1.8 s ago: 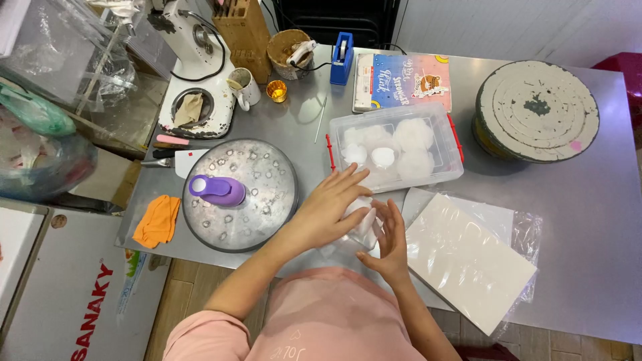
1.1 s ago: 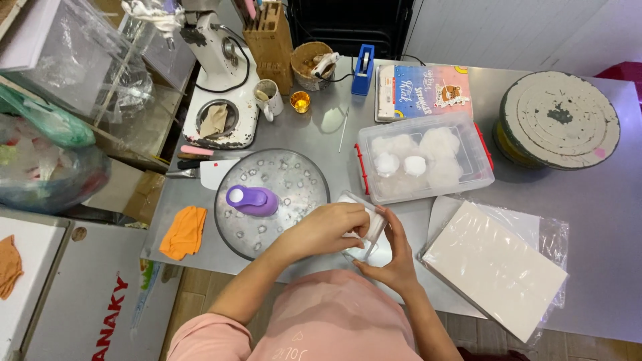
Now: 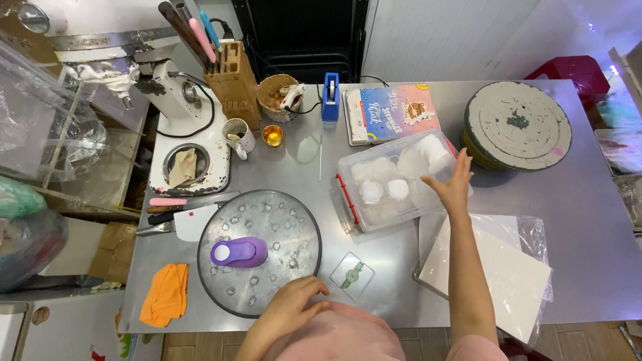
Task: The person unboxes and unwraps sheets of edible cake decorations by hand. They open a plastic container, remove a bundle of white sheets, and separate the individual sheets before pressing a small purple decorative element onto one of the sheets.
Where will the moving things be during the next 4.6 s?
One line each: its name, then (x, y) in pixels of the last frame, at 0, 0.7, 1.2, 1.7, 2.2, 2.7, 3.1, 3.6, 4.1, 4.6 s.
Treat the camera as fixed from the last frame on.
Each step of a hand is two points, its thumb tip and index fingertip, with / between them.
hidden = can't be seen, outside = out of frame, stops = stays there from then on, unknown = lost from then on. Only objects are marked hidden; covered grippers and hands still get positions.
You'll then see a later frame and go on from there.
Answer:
clear square lid with green label: (352, 275) (352, 275) (349, 281) (336, 277) (446, 242) (434, 185) (443, 185) stops
plastic-wrapped pack of white sheets: (488, 276) (488, 276) (488, 276) (488, 276) (488, 276) (488, 276) (487, 270) (492, 283) (499, 286) (508, 279)
left hand: (328, 307)/(324, 294) (290, 307)/(290, 298) (240, 280)/(230, 255) (301, 293)/(302, 274) (344, 288)/(343, 273) (418, 289)/(420, 274) (445, 269)/(432, 248) (437, 247)/(423, 234) (454, 262)/(451, 268) (524, 280)/(514, 280)
right hand: (420, 177)/(466, 147) (399, 210)/(403, 200) (356, 294)/(361, 274) (334, 297)/(344, 265) (437, 260)/(453, 238) (434, 210)/(444, 188) (528, 307)/(547, 310) (546, 316)/(555, 323) (546, 320)/(545, 324) (500, 322)/(503, 308)

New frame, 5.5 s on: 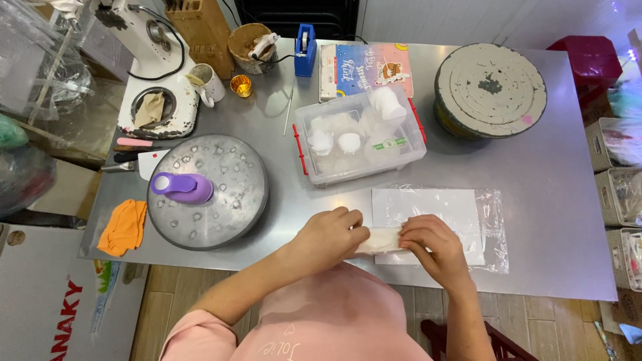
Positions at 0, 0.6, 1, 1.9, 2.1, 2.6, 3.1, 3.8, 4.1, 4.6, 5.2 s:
plastic-wrapped pack of white sheets: (379, 241) (361, 237) (357, 228) (347, 230) (347, 228) (344, 225) (345, 223) (348, 219) (333, 219) (334, 221) (330, 230)
left hand: (356, 247)/(358, 239) (368, 228)/(377, 229) (360, 221)/(355, 213) (353, 229)/(349, 222) (351, 226)/(346, 223) (341, 239)/(337, 230) (333, 242)/(330, 233) (331, 269)/(332, 255) (312, 262)/(306, 252) (303, 271)/(298, 258) (345, 206)/(343, 173)
right hand: (397, 244)/(400, 239) (406, 225)/(410, 228) (383, 220)/(395, 213) (356, 232)/(359, 232) (365, 230)/(364, 232) (353, 240)/(357, 233) (354, 246)/(355, 237) (340, 269)/(344, 248) (342, 258)/(346, 248) (343, 268)/(344, 260) (326, 218)/(347, 184)

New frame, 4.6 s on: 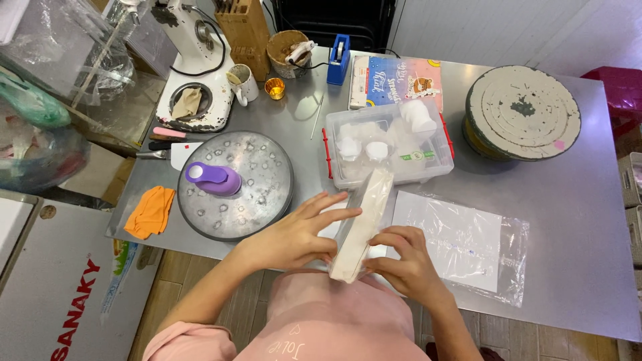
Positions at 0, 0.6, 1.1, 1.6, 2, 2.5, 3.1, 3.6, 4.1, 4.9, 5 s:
plastic-wrapped pack of white sheets: (362, 225) (356, 234) (357, 222) (358, 221) (355, 223) (357, 219) (358, 223) (323, 219) (341, 222) (487, 275) (494, 276)
left hand: (329, 269)/(326, 256) (373, 211)/(375, 178) (359, 195)/(365, 174) (367, 182)/(363, 179) (376, 173)/(367, 167) (371, 263)/(364, 236) (329, 286)/(319, 273) (333, 200)/(310, 171) (343, 234)/(343, 188) (436, 237)/(442, 240) (444, 242)/(448, 244)
right hand: (366, 272)/(369, 264) (353, 221)/(377, 191) (373, 202)/(379, 198) (382, 206)/(385, 207) (382, 209)/(384, 210) (390, 211)/(390, 212) (347, 291)/(356, 279) (384, 217)/(378, 219) (366, 231)/(348, 240) (541, 287)/(539, 294) (548, 287)/(550, 297)

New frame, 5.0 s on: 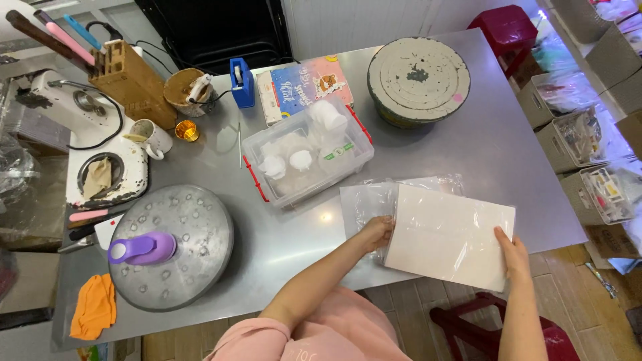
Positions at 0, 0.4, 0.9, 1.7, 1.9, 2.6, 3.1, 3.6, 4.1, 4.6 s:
plastic-wrapped pack of white sheets: (449, 237) (459, 225) (468, 227) (472, 226) (467, 228) (455, 229) (450, 230) (457, 225) (472, 225) (477, 233)
glossy white sheet: hidden hidden hidden hidden hidden (389, 219) (342, 231) (302, 247) (294, 247) (300, 247)
left hand: (397, 223)/(401, 223) (405, 213)/(408, 214) (413, 210)/(416, 212) (411, 218)/(409, 211) (412, 216)/(406, 215) (379, 215)/(376, 220) (295, 239)/(295, 243) (267, 260)/(260, 257) (316, 262)/(299, 232) (341, 276)/(328, 241)
right hand: (495, 228)/(502, 235) (497, 226)/(522, 226) (502, 271)/(499, 271) (503, 272)/(525, 283) (509, 270)/(530, 282) (521, 260)/(514, 266) (505, 255)/(503, 261) (518, 251)/(512, 260) (524, 254)/(560, 272) (359, 256)/(362, 242)

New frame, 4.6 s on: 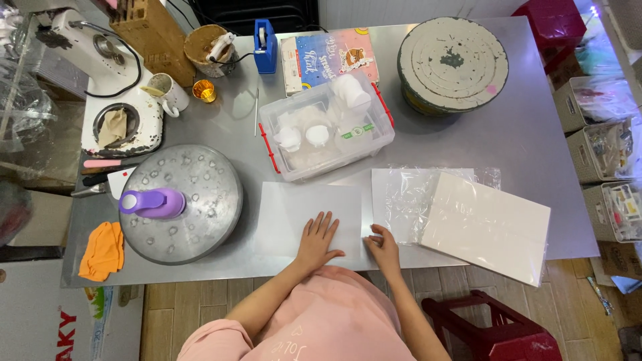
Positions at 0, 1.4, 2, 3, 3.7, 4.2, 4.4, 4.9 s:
glossy white sheet: (309, 221) (386, 194) (477, 215) (491, 229) (550, 224) stops
thin white sheet: (406, 205) (406, 205) (401, 200) (345, 187) (367, 169) (351, 159) (331, 160) (373, 162)
thin white sheet: hidden hidden hidden (341, 186) (371, 166) (414, 184) (443, 187) (418, 207)
left hand: (344, 255)/(336, 220) (345, 187)/(334, 159) (379, 200)/(376, 192) (309, 171)/(308, 164) (305, 122)/(292, 95) (312, 149)/(307, 138) (291, 143)/(290, 141) (353, 191)/(365, 176)
right hand: (365, 238)/(371, 226) (426, 192)/(426, 181) (511, 234)/(496, 236) (520, 258)/(529, 257) (403, 175)/(402, 169) (453, 176)/(446, 184) (488, 180)/(486, 188) (472, 194)/(465, 202)

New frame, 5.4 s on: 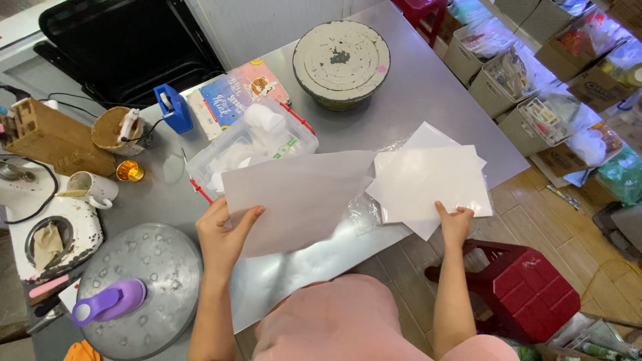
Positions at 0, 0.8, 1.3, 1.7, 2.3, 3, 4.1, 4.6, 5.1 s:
glossy white sheet: (426, 180) (453, 193) (391, 195) (349, 212) (346, 208) (292, 185) (125, 326) outside outside
thin white sheet: (296, 199) (333, 227) (347, 225) (353, 229) (353, 214) (321, 176) (274, 233) (168, 354) outside
thin white sheet: (431, 183) (439, 193) (406, 194) (357, 219) (355, 209) (323, 176) (279, 230) (184, 343) (190, 356)
left hand: (260, 209)/(252, 199) (301, 202)/(302, 201) (331, 205)/(326, 202) (331, 207)/(316, 195) (333, 203)/(329, 192) (292, 181)/(285, 168) (235, 260)/(230, 250) (158, 360)/(153, 359) outside
right hand: (438, 203)/(460, 209) (464, 216)/(465, 215) (425, 220)/(428, 216) (387, 230)/(388, 227) (390, 221)/(398, 213) (343, 190)/(346, 180) (298, 223)/(290, 216) (206, 324)/(192, 319) (230, 330)/(227, 297)

